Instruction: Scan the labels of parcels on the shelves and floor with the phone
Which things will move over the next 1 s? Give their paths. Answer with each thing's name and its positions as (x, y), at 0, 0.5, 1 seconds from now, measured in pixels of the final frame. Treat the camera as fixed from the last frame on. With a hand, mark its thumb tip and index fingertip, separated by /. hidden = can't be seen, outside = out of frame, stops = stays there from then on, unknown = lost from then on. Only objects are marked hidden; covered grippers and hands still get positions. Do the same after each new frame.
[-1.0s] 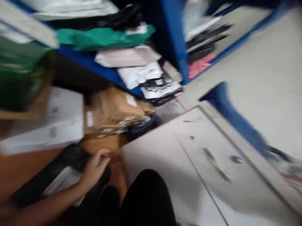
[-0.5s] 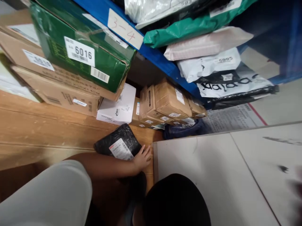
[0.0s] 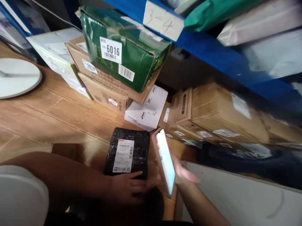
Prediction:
smartphone: (165, 162) (149, 150) (149, 151)
left hand: (138, 198)/(145, 199) (132, 191)/(135, 191) (131, 195)/(135, 192)
right hand: (194, 172)/(159, 146) (152, 158)/(152, 141) (151, 169)/(153, 144)

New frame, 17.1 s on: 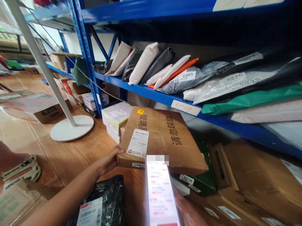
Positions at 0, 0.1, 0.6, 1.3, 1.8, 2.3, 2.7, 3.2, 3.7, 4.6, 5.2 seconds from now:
smartphone: (161, 196) (159, 194) (160, 189) (163, 196) (165, 193) (167, 191) (168, 189) (167, 186) (169, 192) (168, 198) (167, 218)
right hand: (176, 196)/(157, 178) (168, 201)/(157, 172) (164, 213)/(159, 173) (167, 224)/(162, 175) unknown

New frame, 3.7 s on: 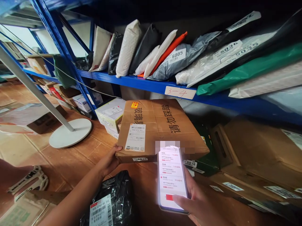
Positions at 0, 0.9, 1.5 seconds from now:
smartphone: (172, 180) (171, 186) (173, 203)
right hand: (174, 195)/(171, 160) (182, 207)/(167, 169) (177, 193)/(167, 180)

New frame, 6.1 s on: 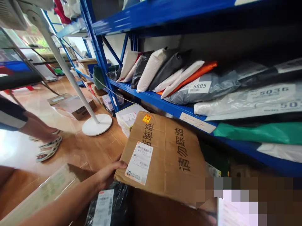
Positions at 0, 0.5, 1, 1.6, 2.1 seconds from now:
flat cardboard box with yellow sticker: (163, 157) outside outside stops
left hand: (126, 164)/(133, 157) outside/(12, 213) unknown

